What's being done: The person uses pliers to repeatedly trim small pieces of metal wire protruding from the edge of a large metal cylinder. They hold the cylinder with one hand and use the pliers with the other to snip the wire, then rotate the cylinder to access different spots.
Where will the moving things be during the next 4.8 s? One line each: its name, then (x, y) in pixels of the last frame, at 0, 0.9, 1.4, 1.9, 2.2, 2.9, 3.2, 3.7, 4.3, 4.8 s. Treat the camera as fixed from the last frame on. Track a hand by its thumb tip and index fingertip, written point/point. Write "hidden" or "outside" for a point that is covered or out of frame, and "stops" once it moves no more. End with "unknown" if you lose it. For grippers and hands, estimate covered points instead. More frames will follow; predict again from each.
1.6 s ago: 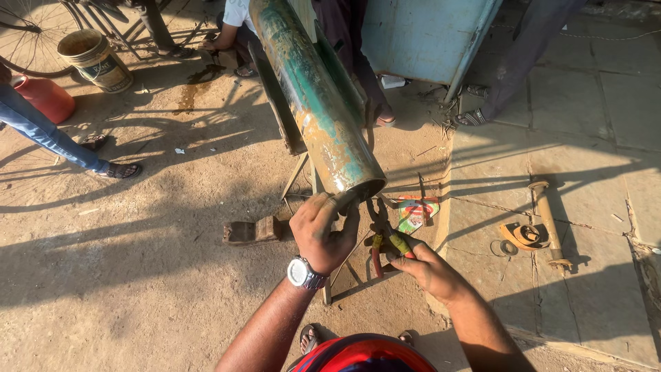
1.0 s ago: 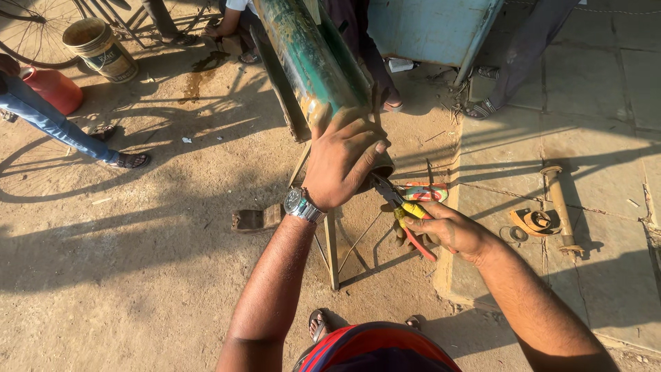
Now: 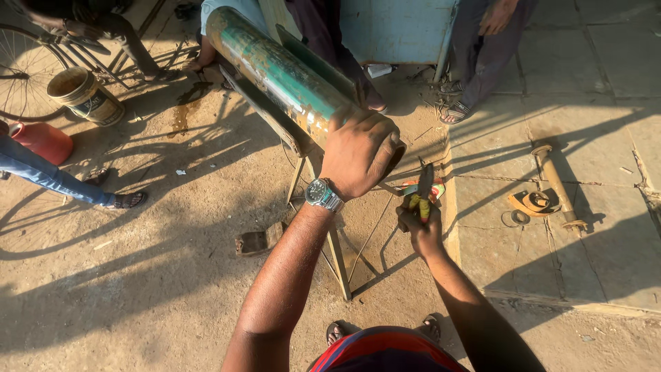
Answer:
pliers with yellow and red handles: (422, 196) (433, 206) (425, 186) (428, 184) (429, 178) (425, 187) (435, 198) (457, 266) (428, 227) (431, 235)
large rusty green metal cylinder: (294, 88) (317, 83) (322, 72) (324, 75) (328, 74) (327, 80) (326, 82) (305, 83) (333, 109) (333, 109)
left hand: (394, 140)/(391, 133) (413, 134)/(415, 130) (420, 123)/(419, 122) (417, 120)/(419, 120) (418, 116)/(415, 114) (433, 130)/(427, 125) (433, 144)/(426, 136) (395, 147)/(393, 141) (406, 215)/(389, 190) (405, 212)/(406, 209)
right hand: (396, 203)/(398, 202) (439, 219)/(425, 205) (441, 191)/(429, 187) (434, 190)/(424, 187) (429, 200)/(429, 198) (408, 183)/(416, 181) (421, 190)/(433, 191) (439, 262)/(440, 260) (434, 241)/(420, 233) (435, 251)/(421, 247)

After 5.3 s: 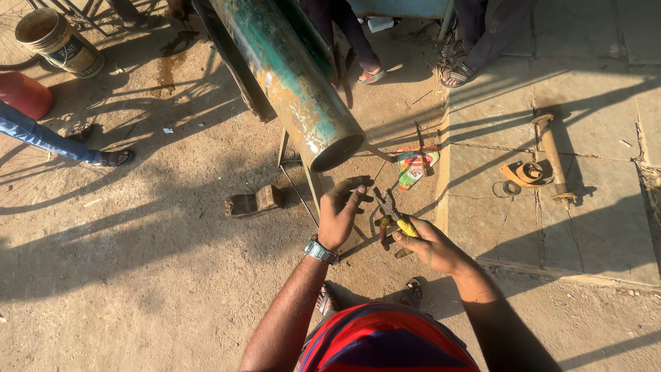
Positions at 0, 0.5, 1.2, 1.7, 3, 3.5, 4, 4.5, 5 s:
pliers with yellow and red handles: (393, 217) (360, 198) (355, 191) (357, 189) (379, 217) (375, 221) (350, 192) (349, 190) (380, 198)
left hand: (364, 195)/(366, 187) (299, 175)/(297, 168) (303, 175)/(288, 140) (316, 130)/(325, 118) (351, 213)/(339, 180) (300, 199)/(295, 210) (303, 199)/(290, 182) (303, 186)/(303, 178) (328, 191)/(327, 181)
right hand: (396, 235)/(383, 227) (372, 215)/(359, 209) (362, 204)/(345, 205) (344, 210)/(350, 210) (373, 234)/(364, 210) (375, 240)/(370, 232) (355, 208)/(353, 195) (348, 203)/(345, 203) (364, 216)/(375, 220)

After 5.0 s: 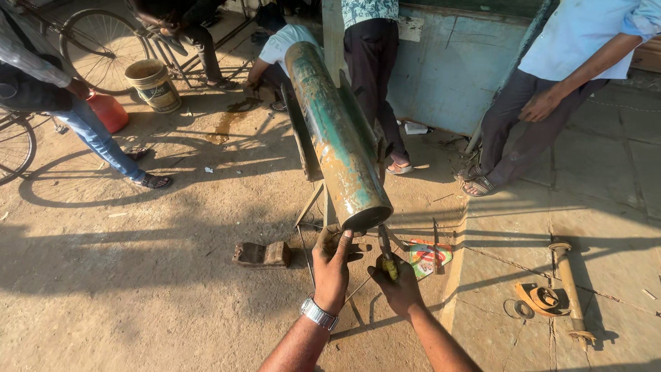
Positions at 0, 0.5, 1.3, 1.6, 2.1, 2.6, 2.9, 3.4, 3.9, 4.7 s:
pliers with yellow and red handles: (387, 258) (442, 289) (426, 284) (393, 278) (388, 265) (385, 242) (384, 241) (384, 242) (387, 240) (384, 236)
left hand: (348, 234)/(348, 228) (436, 263)/(432, 251) (380, 264)/(374, 263) (356, 256)/(353, 241) (347, 246)/(345, 252) (348, 255)/(341, 246) (345, 255)/(337, 244) (346, 254)/(338, 243) (364, 243)/(359, 234) (355, 246)/(349, 235)
right hand: (370, 271)/(379, 277) (447, 304)/(429, 293) (423, 301)/(411, 288) (390, 294)/(382, 287) (385, 280)/(380, 255) (383, 248)/(377, 250) (382, 249)/(379, 252) (370, 250)/(376, 254) (390, 248)/(385, 245) (377, 241)/(380, 258)

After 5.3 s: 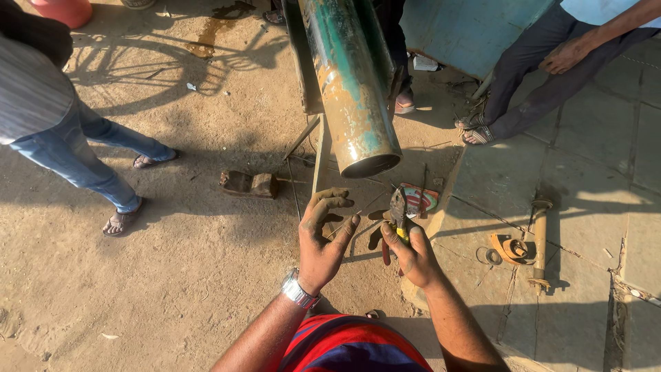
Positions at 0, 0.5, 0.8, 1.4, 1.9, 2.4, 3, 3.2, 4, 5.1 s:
pliers with yellow and red handles: (399, 222) (396, 243) (387, 243) (392, 234) (396, 236) (381, 253) (371, 254) (370, 250) (387, 201) (396, 203)
left hand: (357, 220)/(350, 205) (387, 219)/(381, 202) (339, 192)/(337, 194) (383, 229)/(380, 215) (327, 199)/(322, 214) (370, 230)/(371, 219) (352, 224)/(354, 225) (352, 221)/(344, 230) (334, 215)/(329, 210) (341, 222)/(334, 211)
right hand: (387, 226)/(379, 230) (384, 249)/(379, 235) (381, 256)/(374, 240) (382, 235)/(381, 222) (386, 244)/(386, 244) (369, 258)/(365, 236) (381, 279)/(377, 243) (375, 272)/(374, 240) (388, 214)/(373, 206) (383, 214)/(384, 218)

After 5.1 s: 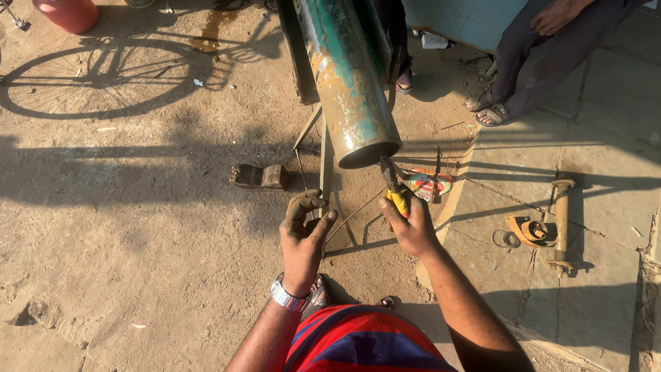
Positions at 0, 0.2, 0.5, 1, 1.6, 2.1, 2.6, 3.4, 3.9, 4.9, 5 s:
pliers with yellow and red handles: (395, 192) (385, 200) (374, 194) (380, 191) (381, 190) (381, 197) (354, 194) (344, 177) (326, 182) (329, 176) (335, 180)
left hand: (334, 215)/(327, 204) (336, 218)/(329, 207) (337, 219)/(329, 208) (328, 220)/(320, 208) (333, 221)/(326, 209) (322, 223)/(315, 211) (313, 217)/(307, 199) (301, 210)/(294, 199) (304, 213)/(297, 203) (300, 213)/(291, 197) (298, 211)/(288, 194)
right hand: (381, 204)/(383, 208) (380, 212)/(372, 217) (381, 207)/(373, 197) (384, 198)/(366, 206) (375, 199)/(371, 209) (369, 201)/(372, 207) (358, 210)/(345, 197) (332, 184)/(340, 201) (322, 191)/(313, 191) (317, 178)/(324, 193) (321, 189)/(327, 194)

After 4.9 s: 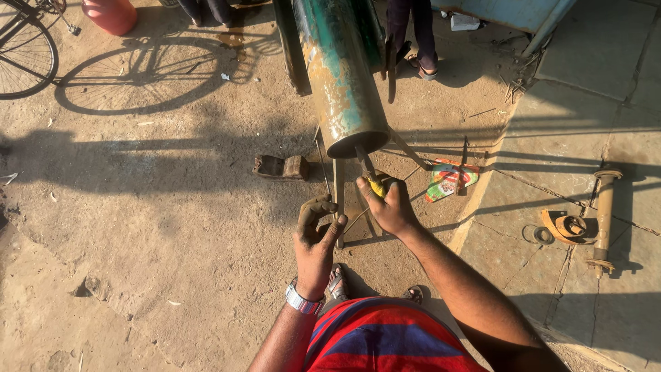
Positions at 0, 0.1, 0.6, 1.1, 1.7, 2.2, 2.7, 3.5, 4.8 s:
pliers with yellow and red handles: (373, 180) (379, 184) (372, 184) (368, 175) (361, 179) (369, 174) (395, 158) (441, 146) (441, 238)
left hand: (343, 221)/(332, 203) (341, 220)/(330, 201) (353, 221)/(343, 202) (341, 224)/(333, 207) (339, 225)/(328, 208) (331, 221)/(320, 205) (358, 211)/(347, 200) (463, 155)/(454, 153) (426, 230)/(426, 206)
right hand: (360, 182)/(367, 198) (365, 194)/(371, 198) (380, 202)/(362, 191) (378, 180)/(355, 179) (347, 198)/(349, 197) (352, 191)/(352, 193) (383, 180)/(380, 179) (439, 167)/(422, 160) (443, 263)/(434, 259)

